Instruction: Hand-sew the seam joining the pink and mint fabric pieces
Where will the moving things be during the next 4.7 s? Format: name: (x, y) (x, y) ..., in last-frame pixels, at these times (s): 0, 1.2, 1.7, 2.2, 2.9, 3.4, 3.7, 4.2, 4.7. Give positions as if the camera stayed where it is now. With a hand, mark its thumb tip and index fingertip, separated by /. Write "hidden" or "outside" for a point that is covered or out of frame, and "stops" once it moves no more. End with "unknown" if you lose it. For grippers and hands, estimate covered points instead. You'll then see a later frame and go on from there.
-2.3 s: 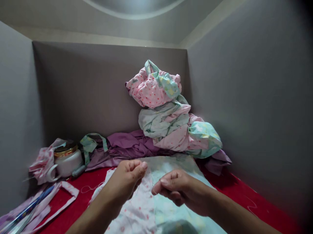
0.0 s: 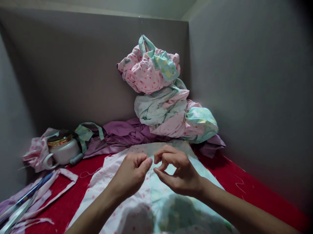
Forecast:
pink and mint patchwork fabric panel: (151, 194) (151, 194) (151, 194) (151, 194) (153, 204) (151, 197) (150, 200) stops
sewing needle with thread: (153, 162) (143, 156) (142, 156) (151, 181) (170, 233) (167, 231) outside stops
left hand: (153, 159)/(142, 170) (140, 154)/(132, 163) (140, 155)/(133, 164) (129, 154)/(129, 147) (163, 229)/outside outside outside outside outside
right hand: (158, 169)/(166, 175) (158, 164)/(164, 165) (158, 165)/(162, 163) (170, 160)/(169, 156) outside/(176, 233) outside outside stops

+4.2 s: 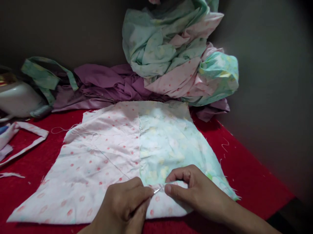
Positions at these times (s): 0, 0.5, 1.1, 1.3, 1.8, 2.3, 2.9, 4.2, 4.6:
left hand: (147, 197)/(162, 202) (150, 196)/(157, 209) (150, 194)/(158, 210) (152, 194)/(158, 212) (152, 195)/(158, 212) (153, 192)/(157, 210) (155, 192)/(160, 205) (156, 195)/(160, 205) (157, 194)/(153, 201)
right hand: (166, 189)/(167, 195) (165, 189)/(166, 195) (165, 188)/(166, 192) (164, 188)/(165, 192) (165, 190)/(164, 193) (170, 191)/(169, 191) (168, 195)/(163, 201) (168, 191)/(165, 192) (166, 194)/(164, 194)

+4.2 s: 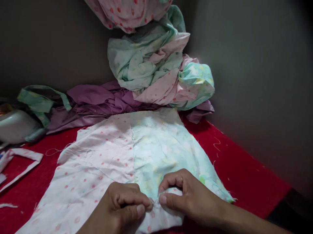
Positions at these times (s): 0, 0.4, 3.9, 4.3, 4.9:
sewing needle with thread: (152, 202) (150, 202) hidden hidden (144, 197)
left hand: (149, 206)/(154, 217) (151, 205)/(148, 214) unknown

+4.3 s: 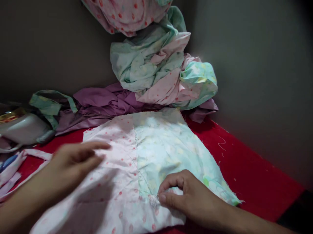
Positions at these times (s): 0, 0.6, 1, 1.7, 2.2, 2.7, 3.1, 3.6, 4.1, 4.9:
pink and mint patchwork fabric panel: (138, 173) (138, 166) (138, 173) (137, 171) (137, 170) (138, 172) (138, 165) (137, 171) stops
sewing needle with thread: hidden (148, 196) (102, 143) (158, 192) (111, 153) (135, 172) (158, 189) (99, 146) (110, 151) (128, 160)
left hand: (100, 156)/(104, 149) (149, 192)/(143, 203) (104, 147)/(96, 155) (156, 195)/(159, 210) (112, 156)/(105, 164) (134, 179)/(138, 173) (155, 191)/(160, 199) (101, 147)/(96, 153) unknown
right hand: (163, 198)/(158, 203) (161, 197)/(158, 201) (161, 197)/(157, 201) (162, 192)/(159, 196) (163, 191)/(162, 198) (161, 191)/(159, 197) (161, 191)/(159, 196) (161, 194)/(157, 198) stops

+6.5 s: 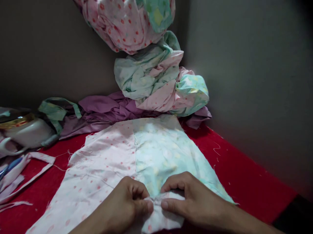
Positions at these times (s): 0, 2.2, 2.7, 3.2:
sewing needle with thread: (153, 202) hidden (155, 200) (157, 197)
right hand: (165, 203)/(163, 203) (167, 195)/(164, 199) stops

